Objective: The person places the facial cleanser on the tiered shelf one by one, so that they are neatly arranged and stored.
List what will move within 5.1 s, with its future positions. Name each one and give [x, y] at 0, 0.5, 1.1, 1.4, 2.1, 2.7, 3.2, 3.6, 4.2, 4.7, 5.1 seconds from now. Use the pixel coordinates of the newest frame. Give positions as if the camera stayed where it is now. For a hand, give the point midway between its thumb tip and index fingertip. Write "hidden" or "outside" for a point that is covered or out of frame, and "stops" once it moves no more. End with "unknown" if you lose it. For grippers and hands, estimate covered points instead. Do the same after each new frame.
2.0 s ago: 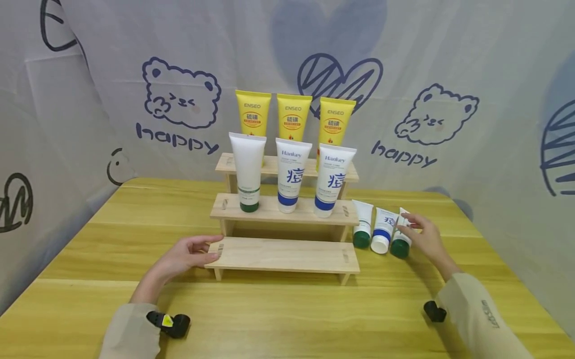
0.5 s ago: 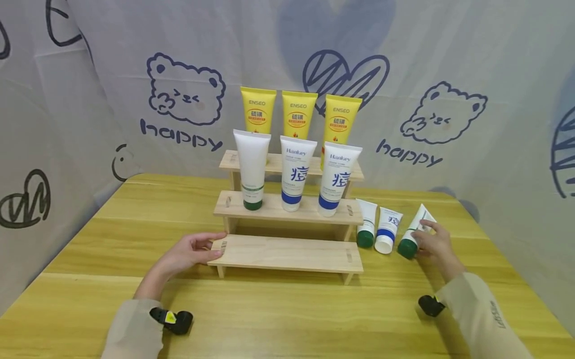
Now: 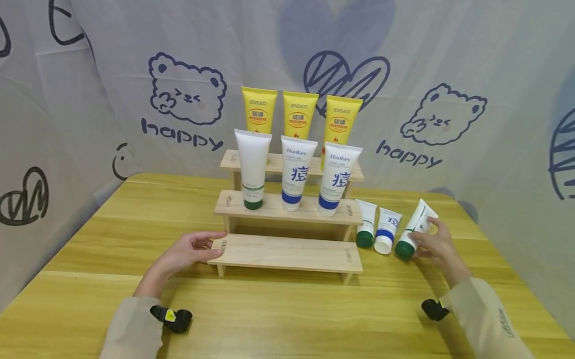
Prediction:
white cleanser tube with green cap: [416, 229] [421, 224] [417, 219] [416, 216] [408, 211] [394, 207] [374, 204] [346, 207] [307, 214] [279, 217] [258, 218]
right hand: [408, 225] [412, 219] [406, 212] [408, 208] [405, 203] [392, 201] [371, 199] [344, 202] [303, 211] [275, 214] [254, 216]

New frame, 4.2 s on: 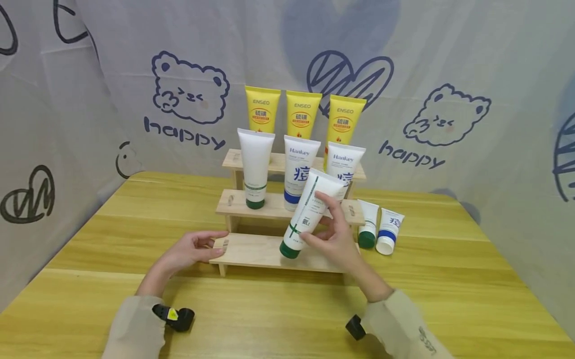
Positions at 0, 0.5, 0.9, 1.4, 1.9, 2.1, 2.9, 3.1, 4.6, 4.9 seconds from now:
white cleanser tube with green cap: [309, 213] [281, 216] [260, 217] [249, 220] stops
right hand: [306, 211] [277, 214] [256, 216] [246, 221] [246, 233] [250, 235] [274, 241] [285, 242] [359, 242] [369, 235]

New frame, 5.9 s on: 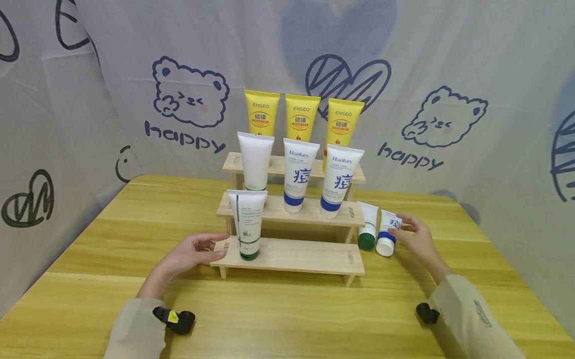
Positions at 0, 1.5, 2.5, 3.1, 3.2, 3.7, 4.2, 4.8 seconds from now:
white and blue cleanser tube: [388, 232] [389, 232] [399, 220] [402, 213] [404, 211] [403, 209] [401, 202] [374, 207]
right hand: [385, 219] [378, 224] [388, 212] [390, 208] [391, 208] [395, 204] [395, 200] [369, 207]

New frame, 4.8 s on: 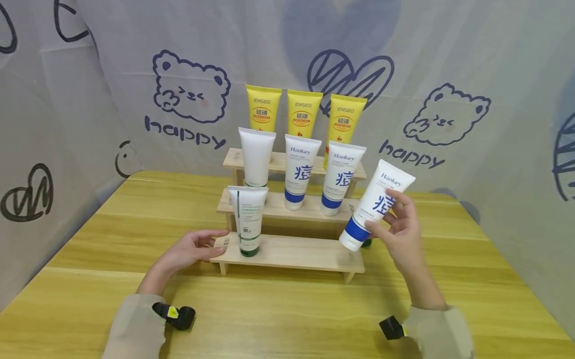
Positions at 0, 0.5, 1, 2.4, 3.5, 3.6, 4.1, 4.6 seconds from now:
white and blue cleanser tube: [376, 204] [355, 208] [328, 212] [294, 220] stops
right hand: [370, 205] [349, 209] [323, 212] [294, 229] [320, 237] [324, 238] [346, 237] [368, 229]

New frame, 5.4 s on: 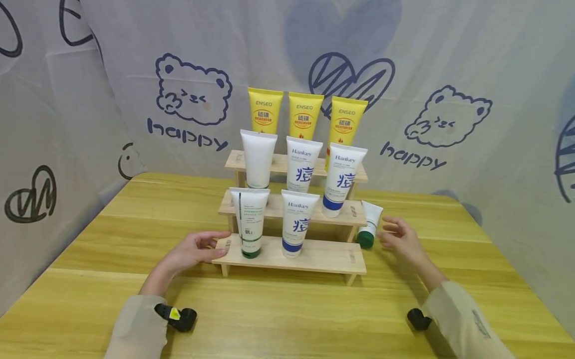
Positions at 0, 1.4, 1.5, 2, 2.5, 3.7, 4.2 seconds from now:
white cleanser tube with green cap: [369, 225] [370, 226] [370, 225] [375, 222] [383, 221] [387, 220] [386, 217]
right hand: [374, 223] [360, 219] [361, 219] [371, 216] [378, 215] [387, 211] [387, 208]

